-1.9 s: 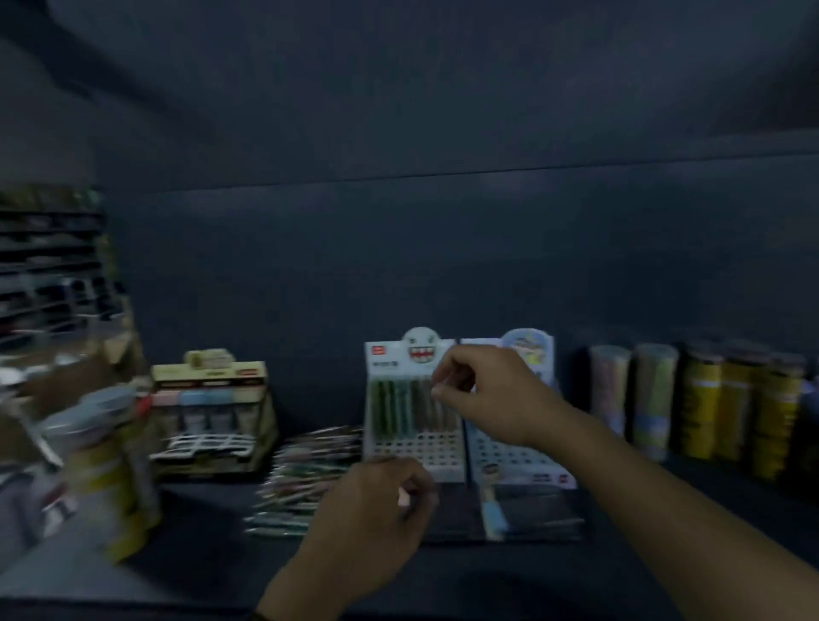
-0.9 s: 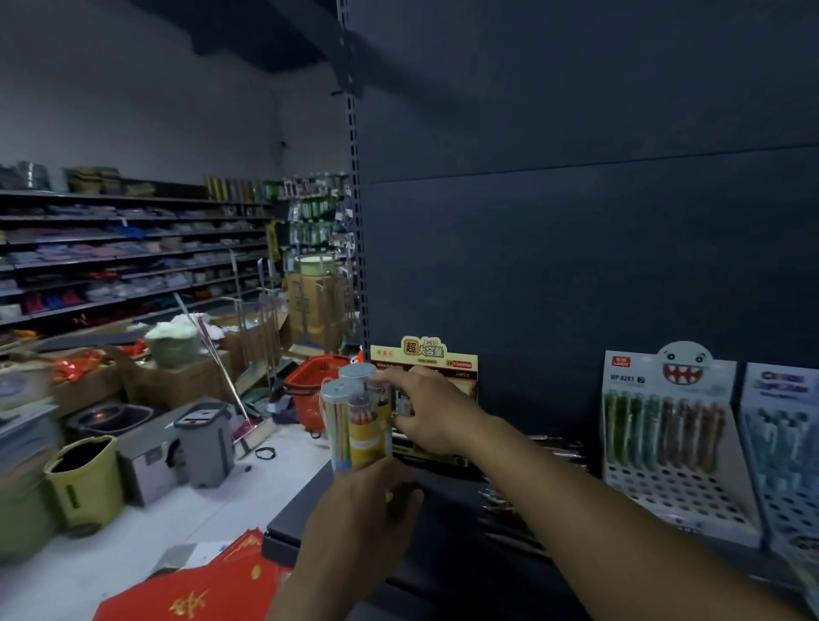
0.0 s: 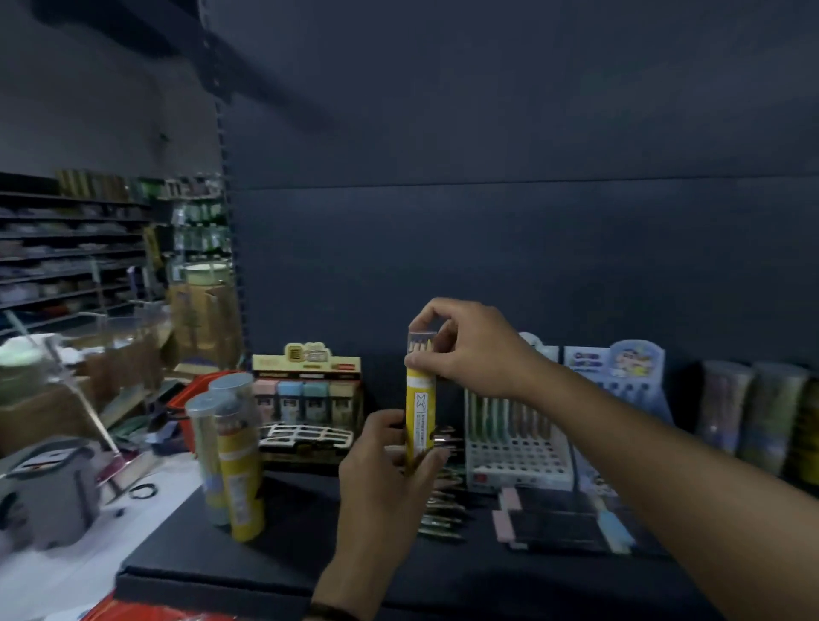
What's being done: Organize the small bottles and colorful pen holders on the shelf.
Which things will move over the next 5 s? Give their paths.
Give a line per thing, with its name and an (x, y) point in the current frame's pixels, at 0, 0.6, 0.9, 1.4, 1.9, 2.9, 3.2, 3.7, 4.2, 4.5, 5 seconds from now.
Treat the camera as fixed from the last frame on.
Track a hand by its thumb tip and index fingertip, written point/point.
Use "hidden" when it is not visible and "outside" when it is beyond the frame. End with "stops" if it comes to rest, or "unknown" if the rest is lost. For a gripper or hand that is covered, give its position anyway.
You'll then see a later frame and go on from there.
yellow colored-pencil tube: (420, 403) (641, 418) (751, 422) outside outside outside outside stops
yellow colored-pencil tube: (239, 476) (239, 476) (239, 476) (239, 476) (239, 476) (239, 476) (239, 476) (239, 476) (239, 476) (242, 471) (265, 459)
left hand: (446, 448)/(415, 419) (661, 452)/(666, 425) (780, 457)/(777, 435) outside outside outside outside (576, 495)/(568, 503) (280, 522)/(272, 526) (247, 492)/(224, 477) (288, 489)/(262, 473)
right hand: (407, 359)/(416, 338) (641, 357)/(625, 323) (753, 359)/(736, 326) outside outside outside outside (553, 404)/(554, 401) (274, 448)/(268, 417) (242, 429)/(225, 392) (237, 419)/(257, 406)

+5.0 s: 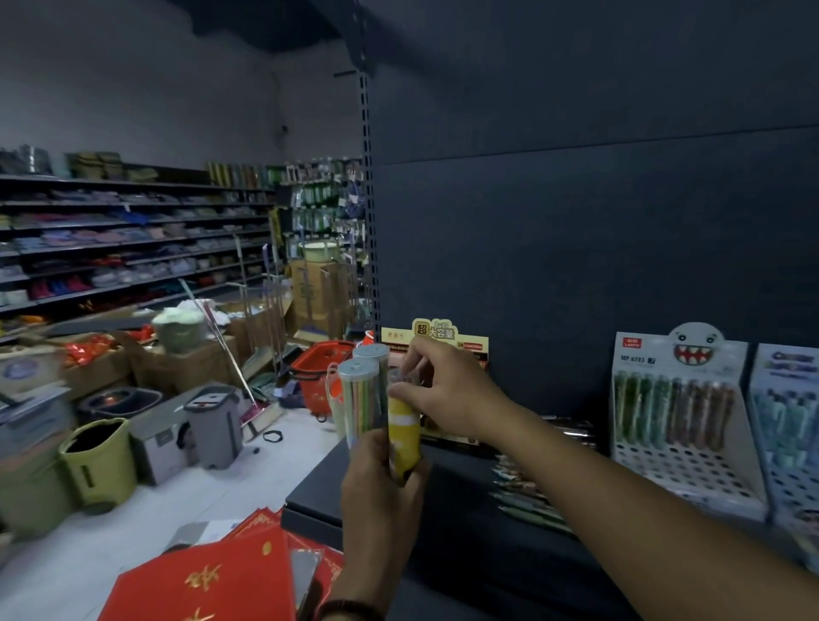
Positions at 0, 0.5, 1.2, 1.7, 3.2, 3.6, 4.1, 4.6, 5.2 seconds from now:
yellow colored-pencil tube: (404, 429) (554, 436) outside outside outside outside stops
clear tube of pastel pencils: (375, 391) (375, 391) (375, 391) (375, 391) (375, 391) (375, 391) (375, 391) (375, 391) (397, 388)
left hand: (429, 462)/(407, 442) (567, 452)/(576, 421) outside outside outside outside (492, 480)/(478, 494) (382, 443)/(361, 424) (375, 443)/(365, 431)
right hand: (388, 388)/(407, 378) (551, 362)/(551, 344) outside outside outside outside (499, 418)/(500, 408) (397, 386)/(368, 328) (383, 363)/(395, 336)

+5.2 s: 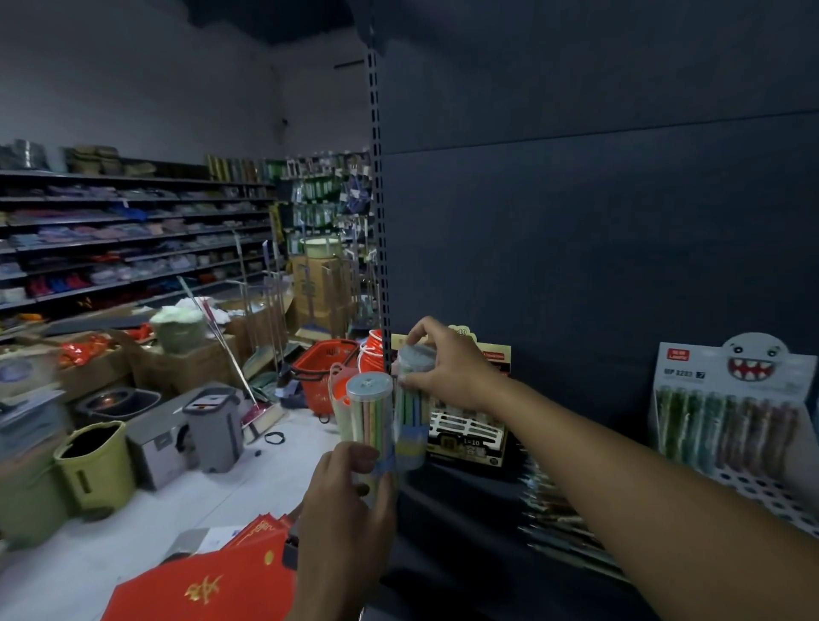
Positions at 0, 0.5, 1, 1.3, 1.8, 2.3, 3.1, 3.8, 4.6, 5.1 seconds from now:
clear tube of pastel pencils: (412, 407) (556, 405) outside outside outside outside outside outside stops
clear tube of pastel pencils: (372, 433) (372, 433) (372, 433) (372, 433) (372, 433) (372, 433) (372, 433) (372, 433) (373, 432) (433, 440)
left hand: (390, 473)/(378, 460) (602, 473)/(561, 430) outside outside outside outside outside (672, 545)/(675, 526) (393, 484)/(365, 446) (440, 467)/(442, 423)
right hand: (397, 380)/(410, 348) (521, 348)/(555, 319) outside outside outside outside outside (785, 505)/(778, 480) (374, 408)/(364, 385) (410, 380)/(406, 363)

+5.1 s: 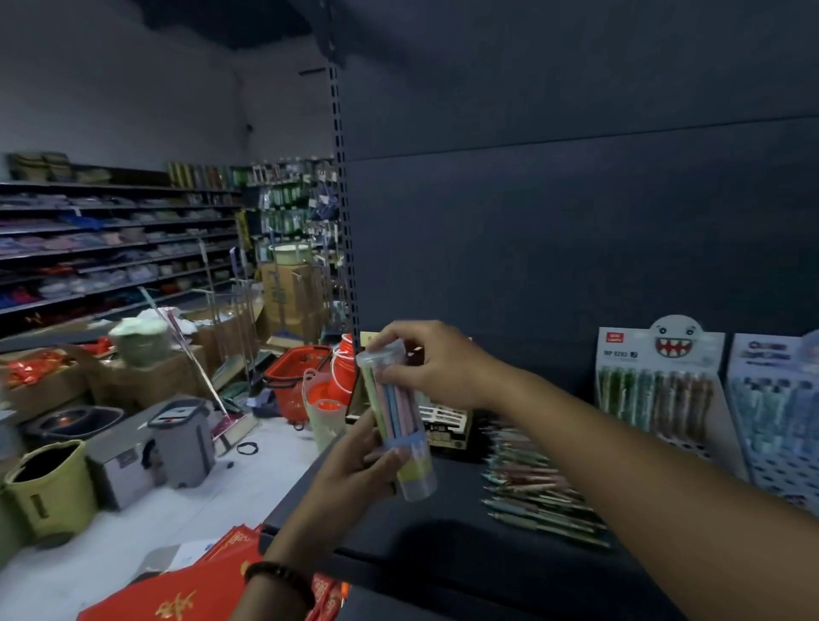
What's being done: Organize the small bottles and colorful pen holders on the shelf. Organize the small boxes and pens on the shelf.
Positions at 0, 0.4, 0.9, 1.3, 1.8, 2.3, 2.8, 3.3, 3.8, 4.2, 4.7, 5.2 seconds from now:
clear tube of pastel pencils: (399, 423) (602, 413) outside outside outside outside outside outside stops
pencil lead case with blue cap: outside outside outside outside outside outside outside outside outside outside (725, 469) (479, 405)
left hand: (405, 445)/(406, 406) (608, 452)/(606, 398) outside outside outside outside outside (818, 533)/outside (797, 554)/(814, 552) (795, 556)/(804, 546) (724, 489)/(725, 497) (466, 418)/(467, 405)
right hand: (375, 367)/(372, 351) (565, 340)/(569, 321) outside outside outside outside outside outside outside outside (739, 476)/(762, 488) (490, 376)/(488, 367)

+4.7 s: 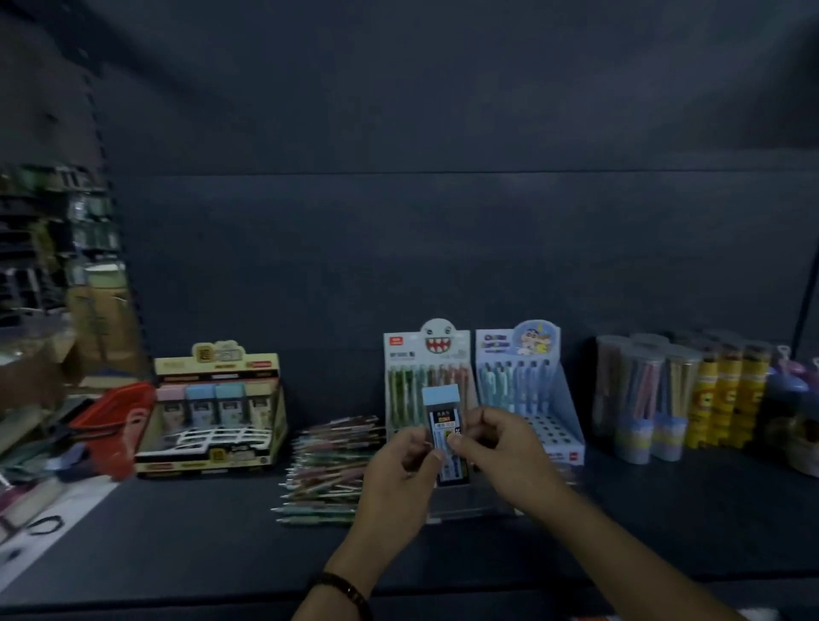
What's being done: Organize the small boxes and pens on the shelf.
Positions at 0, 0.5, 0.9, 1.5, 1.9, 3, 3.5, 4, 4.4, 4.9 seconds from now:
pencil lead case with blue cap: (447, 434) (259, 416) (199, 386) (195, 399) (191, 399) (199, 408) stops
pencil lead case with pink cap: (443, 500) (443, 500) (443, 500) (443, 500) (443, 500) (443, 500) (443, 500) (443, 500) (469, 493) (386, 449)
left hand: (440, 449)/(439, 456) (248, 431)/(248, 418) (227, 470)/(208, 428) (229, 477)/(224, 426) (230, 479)/(224, 425) (226, 472)/(213, 429) (386, 467)/(386, 460) (448, 515)/(436, 486) (450, 500)/(440, 496) (386, 446)/(393, 455)
right hand: (450, 437)/(464, 443) (263, 386)/(261, 378) (206, 362)/(204, 358) (204, 378)/(199, 376) (205, 379)/(193, 374) (227, 385)/(223, 382) (461, 446)/(457, 445) (491, 523)/(482, 490) (493, 505)/(485, 488) (409, 468)/(415, 471)

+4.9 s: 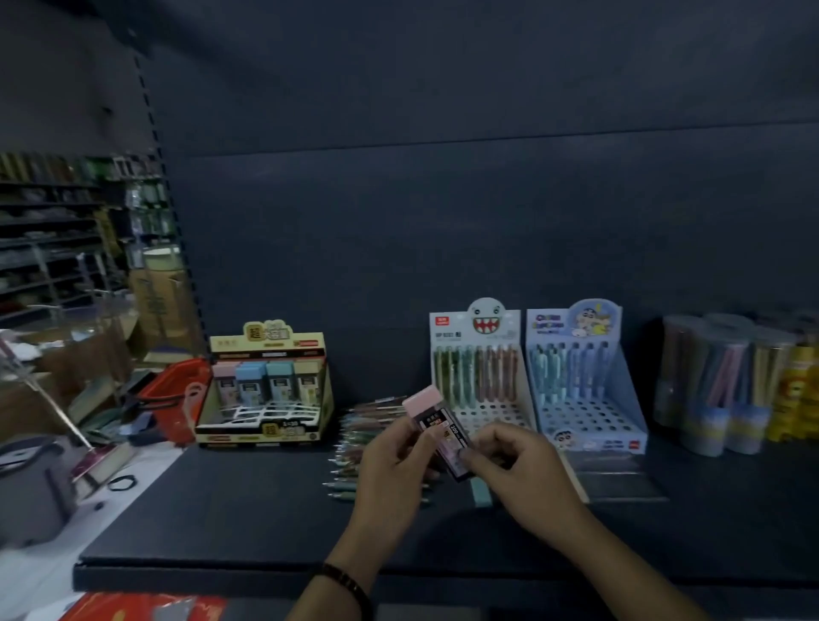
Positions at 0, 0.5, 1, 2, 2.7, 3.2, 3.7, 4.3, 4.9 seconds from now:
pencil lead case with pink cap: (440, 433) (292, 423) (224, 366) (220, 382) (217, 390) (215, 391) (221, 387) stops
left hand: (437, 428)/(444, 437) (289, 414)/(295, 406) (262, 447)/(247, 406) (260, 447)/(248, 404) (261, 446)/(249, 402) (261, 448)/(250, 402) (250, 452)/(242, 419) (484, 488)/(476, 464) (508, 505)/(501, 469)
right hand: (460, 452)/(467, 455) (294, 394)/(285, 384) (233, 342)/(225, 339) (229, 362)/(221, 365) (224, 371)/(215, 367) (221, 376)/(219, 371) (273, 375)/(271, 374) (533, 474)/(530, 464) (518, 496)/(511, 463)

